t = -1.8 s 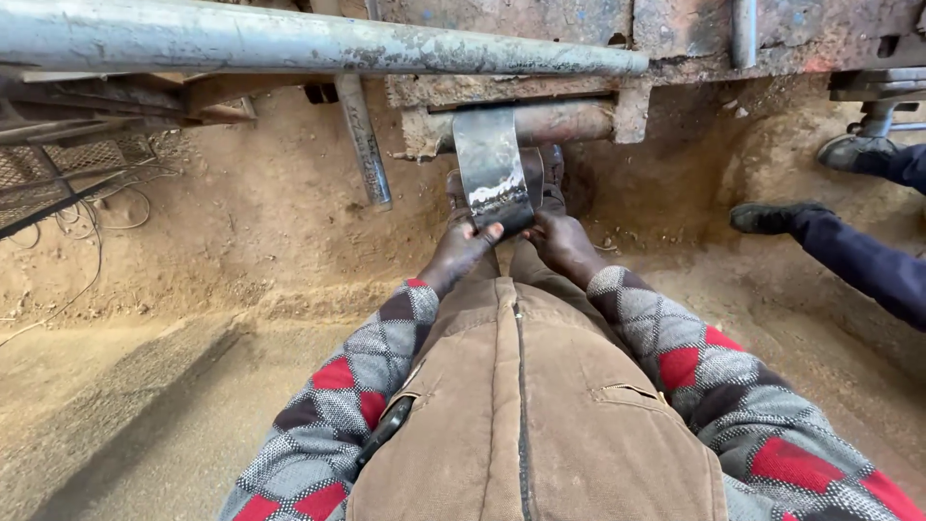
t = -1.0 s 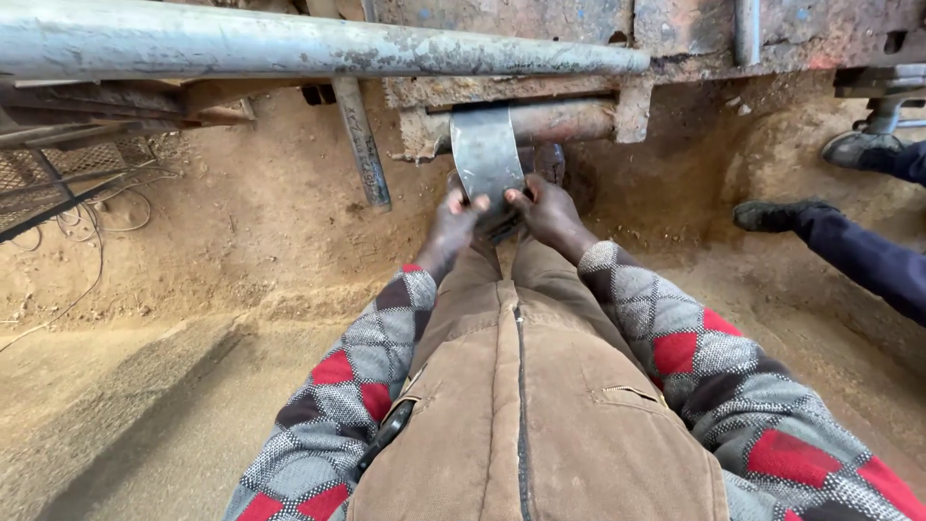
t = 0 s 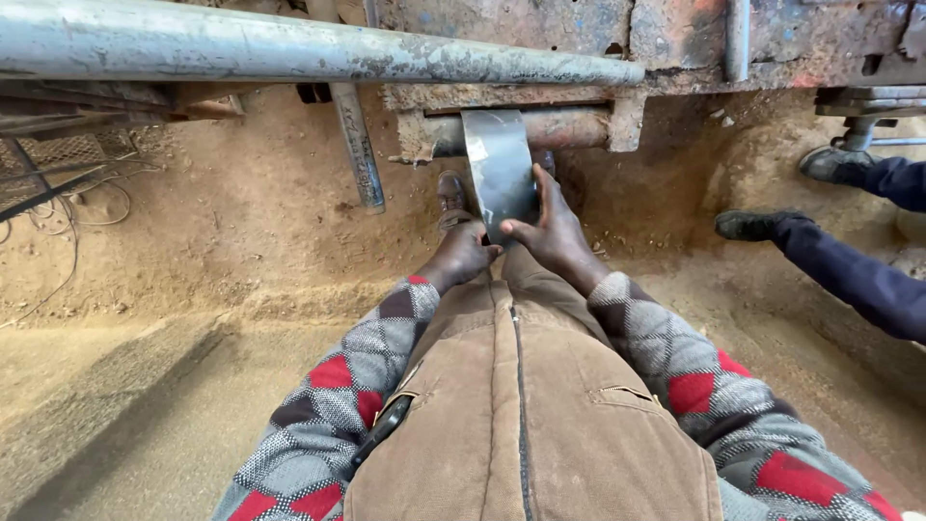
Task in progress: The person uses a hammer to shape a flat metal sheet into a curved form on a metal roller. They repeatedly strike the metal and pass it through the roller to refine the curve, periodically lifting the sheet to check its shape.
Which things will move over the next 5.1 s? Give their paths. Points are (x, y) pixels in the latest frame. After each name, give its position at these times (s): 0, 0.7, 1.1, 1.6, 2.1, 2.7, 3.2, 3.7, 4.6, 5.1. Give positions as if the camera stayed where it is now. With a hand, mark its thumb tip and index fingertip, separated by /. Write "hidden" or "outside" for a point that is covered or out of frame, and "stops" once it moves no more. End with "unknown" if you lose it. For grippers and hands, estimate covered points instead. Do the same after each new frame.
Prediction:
curved sheet metal band: (501, 174) (505, 184) (518, 178) (520, 252) (541, 244) (594, 320) (598, 324) (555, 371) (555, 319) (549, 328)
left hand: (503, 243)/(504, 236) (501, 257)/(498, 237) (495, 167)/(486, 170) (482, 250)/(479, 256) (462, 247)/(459, 234) (492, 356)/(491, 326) (508, 325)/(499, 309) (470, 351)/(465, 347) (456, 288)/(460, 297) (505, 396)/(511, 357)
right hand: (502, 226)/(536, 166) (499, 250)/(544, 173) (490, 228)/(547, 145) (543, 285)/(573, 211) (598, 276)/(610, 241) (651, 364)/(667, 343) (655, 367)/(678, 335) (635, 359)/(635, 331) (632, 420)/(627, 365) (587, 343)/(579, 344)

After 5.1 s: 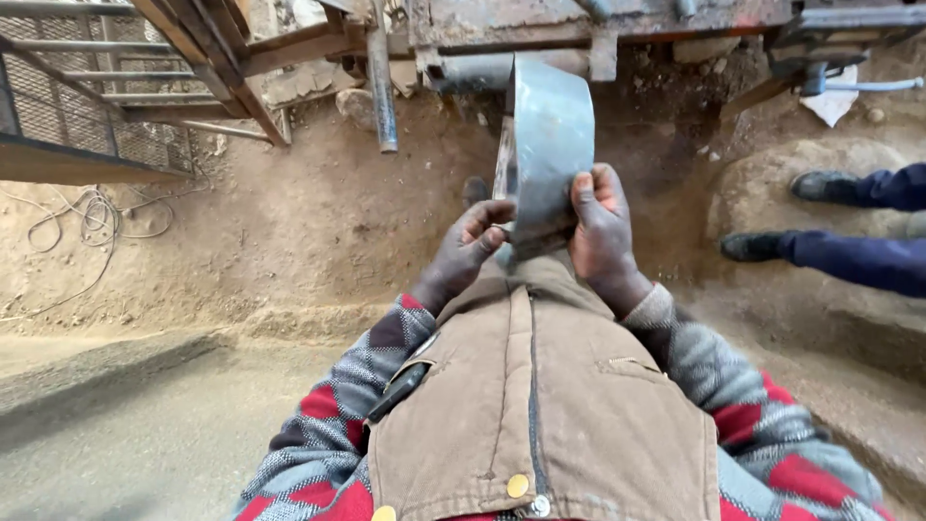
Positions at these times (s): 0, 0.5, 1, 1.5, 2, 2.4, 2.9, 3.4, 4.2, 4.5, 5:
curved sheet metal band: (547, 152) (510, 155) (517, 153) (493, 171) (527, 185) (543, 190) (542, 196) (592, 175) (587, 195) (601, 173) (553, 179)
left hand: (503, 231)/(510, 204) (514, 217)/(515, 209) (522, 210)/(519, 198) (429, 175)/(440, 170) (488, 154)/(506, 149) (488, 176)/(508, 172) (519, 207)/(525, 206) (537, 244)/(531, 220) (545, 206)/(543, 186) (505, 204)/(500, 192) (547, 274)/(540, 227)
right hand: (587, 175)/(580, 187) (595, 178)/(573, 180) (600, 218)/(586, 219) (592, 219)/(609, 202) (542, 267)/(543, 259) (542, 266)/(542, 260) (536, 267)/(535, 261) (620, 173)/(616, 180) (651, 169)/(625, 184) (608, 183)/(618, 187) (564, 225)/(565, 215)

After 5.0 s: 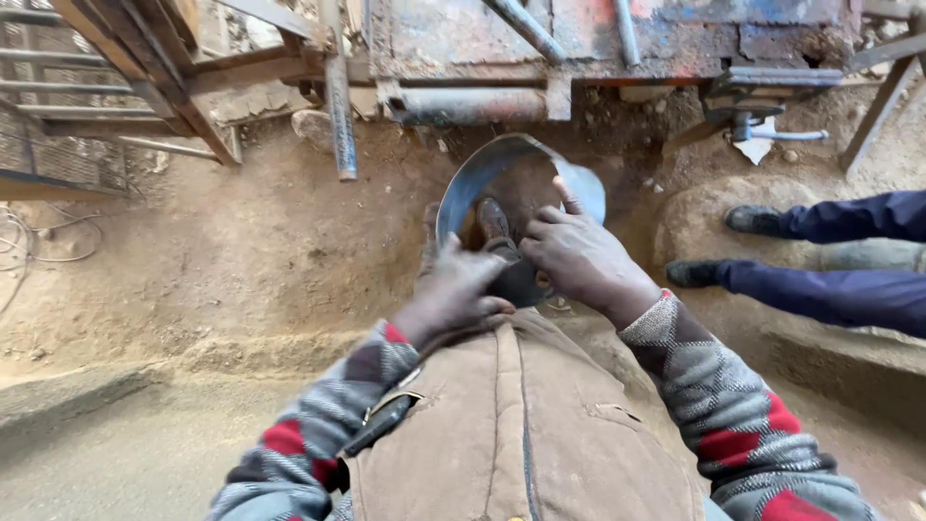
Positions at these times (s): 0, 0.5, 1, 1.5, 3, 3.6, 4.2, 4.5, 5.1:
curved sheet metal band: (518, 214) (459, 201) (455, 229) (434, 252) (463, 268) (490, 256) (545, 232) (529, 226) (495, 228)
left hand: (512, 307)/(505, 260) (465, 222)/(468, 224) (453, 245)/(449, 252) (438, 253)/(429, 265) (483, 282)/(472, 284) (445, 233)/(438, 227) (508, 310)/(504, 277) (528, 306)/(516, 285) (473, 193)/(471, 199)
right hand: (529, 260)/(529, 251) (460, 243)/(471, 214) (477, 262)/(485, 232) (517, 290)/(518, 274) (493, 321)/(494, 277) (512, 288)/(521, 271) (566, 218)/(569, 221) (555, 214)/(553, 211) (558, 242)/(546, 234)

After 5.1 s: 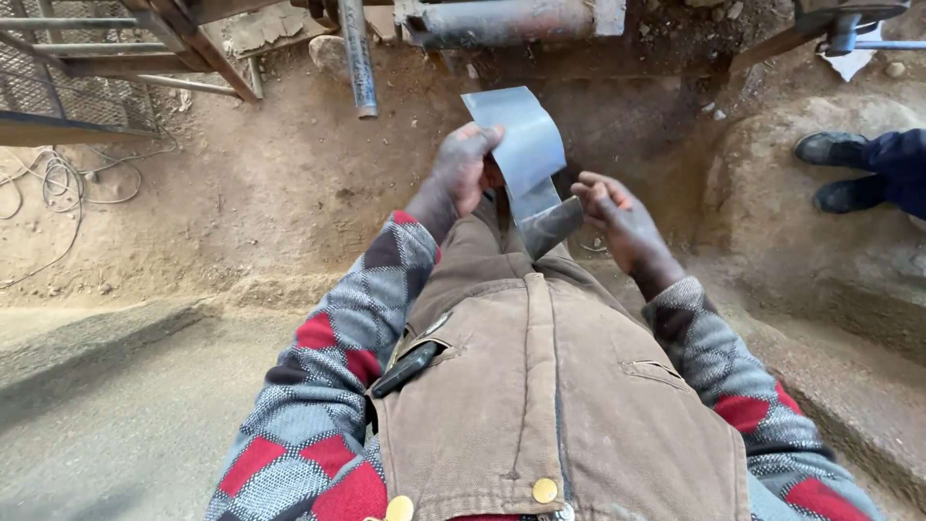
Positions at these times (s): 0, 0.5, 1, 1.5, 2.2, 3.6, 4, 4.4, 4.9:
curved sheet metal band: (525, 168) (545, 178) (553, 182) (523, 120) (516, 73) (498, 58) (495, 49) (499, 48) (505, 48)
left hand: (502, 128)/(500, 134) (470, 111)/(493, 126) (497, 199)/(511, 208) (512, 123)/(511, 142) (516, 81)/(508, 99) (475, 31)/(479, 57) (502, 56)/(485, 68) (509, 61)/(492, 67) (510, 65)/(495, 86)
right hand: (596, 184)/(584, 174) (585, 197)/(571, 204) (575, 159)/(571, 154) (534, 76)/(531, 56) (534, 92)/(535, 73) (508, 89)/(529, 91) (509, 86)/(526, 95) (514, 91)/(531, 97) (528, 76)/(535, 87)

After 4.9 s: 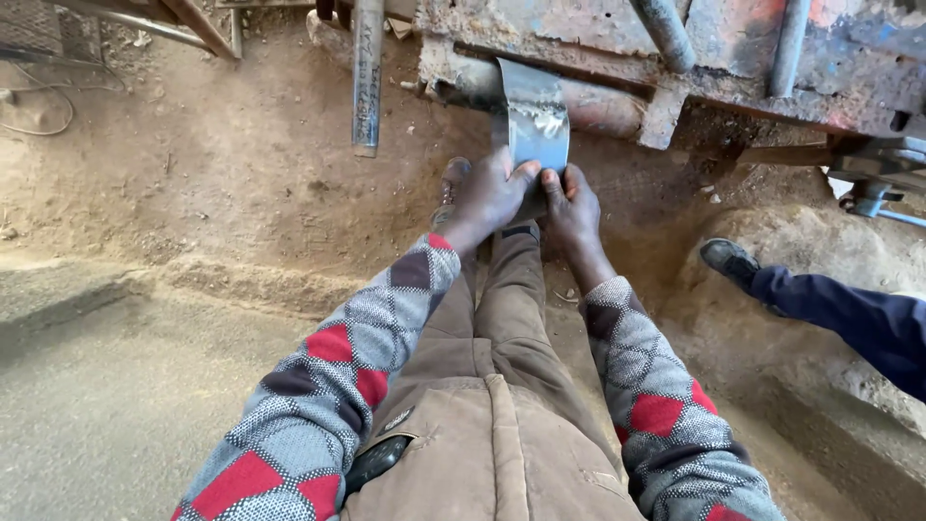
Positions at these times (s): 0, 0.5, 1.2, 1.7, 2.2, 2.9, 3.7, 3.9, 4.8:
curved sheet metal band: (534, 137) (516, 137) (522, 138) (518, 135) (505, 142) (503, 140) (517, 140) (521, 136) (518, 127)
left hand: (537, 166)/(514, 177) (511, 136)/(492, 142) (514, 140)/(501, 149) (507, 146)/(498, 157) (476, 125)/(474, 131) (488, 157)/(479, 164) (517, 131)/(499, 140) (518, 126)/(497, 136) (525, 177)/(511, 186)
right hand: (551, 170)/(554, 179) (517, 196)/(532, 192) (532, 187)/(537, 184) (528, 187)/(534, 186) (498, 191)/(510, 189) (510, 184)/(514, 185) (523, 199)/(530, 195) (527, 199)/(534, 197) (530, 181)/(537, 194)

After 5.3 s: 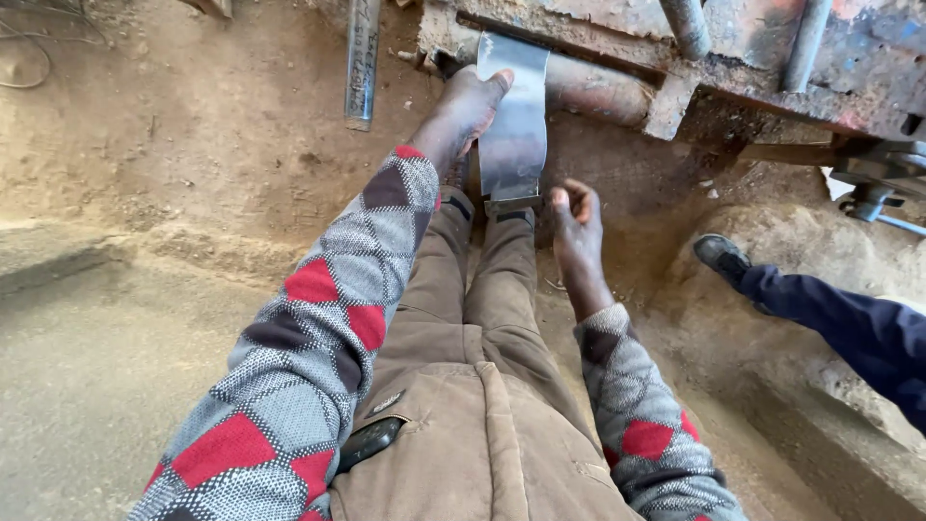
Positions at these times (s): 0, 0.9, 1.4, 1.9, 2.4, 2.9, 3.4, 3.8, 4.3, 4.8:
curved sheet metal band: (512, 127) (511, 118) (511, 113) (515, 121) (512, 116) (511, 113) (509, 115) (512, 123) (516, 148) (518, 162)
left hand: (508, 69)/(478, 70) (509, 76)/(494, 87) (507, 79)/(490, 90) (517, 62)/(498, 85) (513, 66)/(485, 71) (506, 82)/(497, 93) (507, 115)/(501, 127) (501, 92)/(494, 106) (419, 169)/(414, 176) (436, 257)/(432, 258)
right hand: (558, 193)/(565, 183) (521, 156)/(538, 139) (514, 150)/(531, 162) (525, 137)/(547, 159) (518, 142)/(536, 161) (520, 140)/(532, 153) (515, 140)/(525, 154) (519, 218)/(525, 197) (539, 107)/(541, 127) (536, 109)/(544, 125)

